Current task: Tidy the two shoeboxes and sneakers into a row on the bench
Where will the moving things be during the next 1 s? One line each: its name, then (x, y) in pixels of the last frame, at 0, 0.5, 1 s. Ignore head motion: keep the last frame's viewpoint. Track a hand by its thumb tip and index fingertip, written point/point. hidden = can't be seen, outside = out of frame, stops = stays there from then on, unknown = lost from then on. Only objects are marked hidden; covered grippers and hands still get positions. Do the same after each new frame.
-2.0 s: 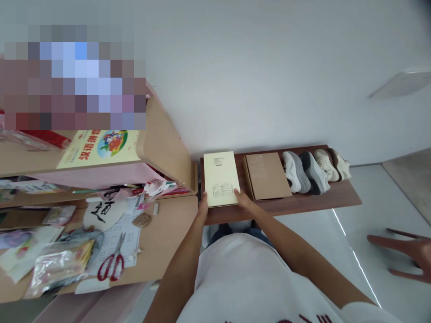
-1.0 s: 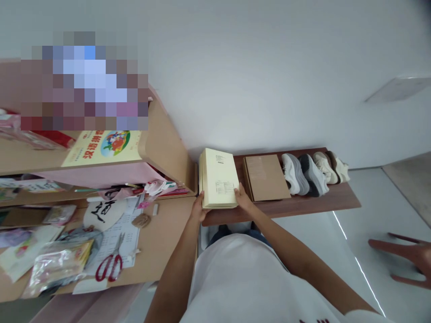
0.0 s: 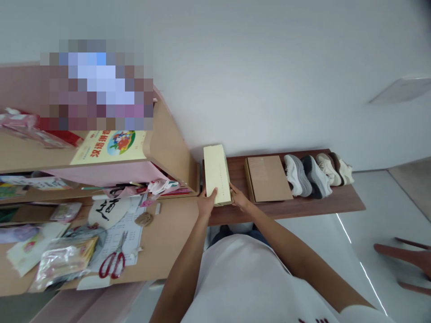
right hand: (228, 187)/(228, 184) (229, 184)/(225, 187) (238, 183)/(232, 185)

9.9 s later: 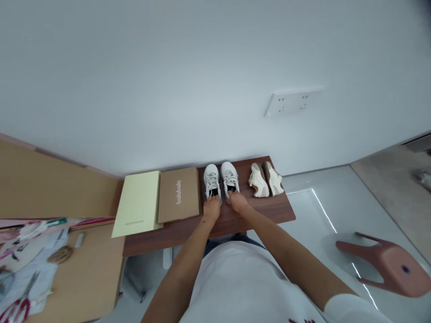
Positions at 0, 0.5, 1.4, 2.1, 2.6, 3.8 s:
small cream sneaker: (259, 181) (259, 181) (253, 172) (251, 174) (252, 176) (258, 176)
small cream sneaker: (273, 179) (274, 176) (268, 170) (266, 171) (267, 173) (274, 174)
left hand: (219, 203)/(222, 204) (245, 204)/(246, 194) (256, 190)/(257, 182) (259, 190)/(258, 181) (258, 210)/(255, 198) (259, 186)/(259, 184)
right hand: (229, 202)/(228, 198) (267, 192)/(268, 183) (271, 186)/(268, 178) (266, 187)/(264, 180) (276, 200)/(275, 195) (281, 182)/(278, 184)

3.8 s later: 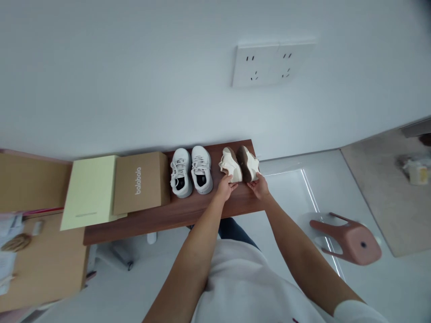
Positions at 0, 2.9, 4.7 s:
brown cardboard shoebox: (141, 182) (138, 186) (143, 197)
small cream sneaker: (230, 165) (219, 175) (219, 175)
small cream sneaker: (249, 163) (233, 172) (233, 172)
left hand: (232, 176)/(234, 173) (117, 214)/(121, 203) (55, 224)/(68, 218)
right hand: (257, 172)/(255, 173) (149, 200)/(149, 200) (89, 222)/(113, 205)

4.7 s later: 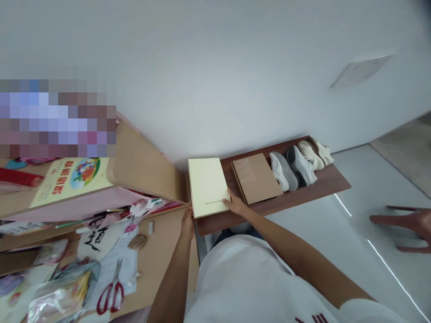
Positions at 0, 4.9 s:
right hand: (221, 200)/(225, 191) (222, 189)/(223, 183)

